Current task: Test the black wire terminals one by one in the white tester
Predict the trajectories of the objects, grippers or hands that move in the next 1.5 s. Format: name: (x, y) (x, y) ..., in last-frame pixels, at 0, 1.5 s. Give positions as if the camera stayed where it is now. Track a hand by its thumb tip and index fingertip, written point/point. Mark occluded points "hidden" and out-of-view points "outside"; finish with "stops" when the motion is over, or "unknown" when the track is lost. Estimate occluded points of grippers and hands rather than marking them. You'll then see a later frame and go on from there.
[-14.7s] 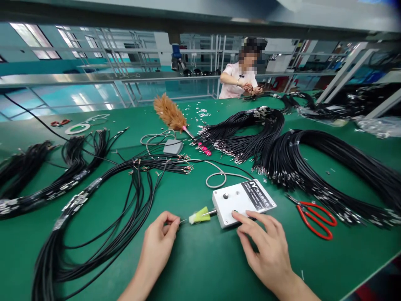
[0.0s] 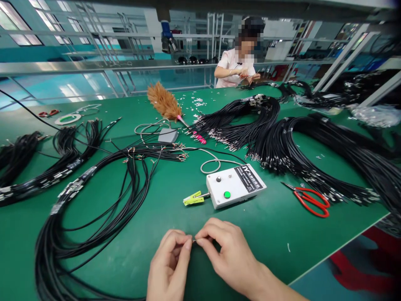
black wire with metal terminal: (193, 241) (182, 203)
left hand: (192, 240)/(193, 246) (183, 199)/(179, 207)
right hand: (202, 238)/(198, 244) (197, 196)/(200, 201)

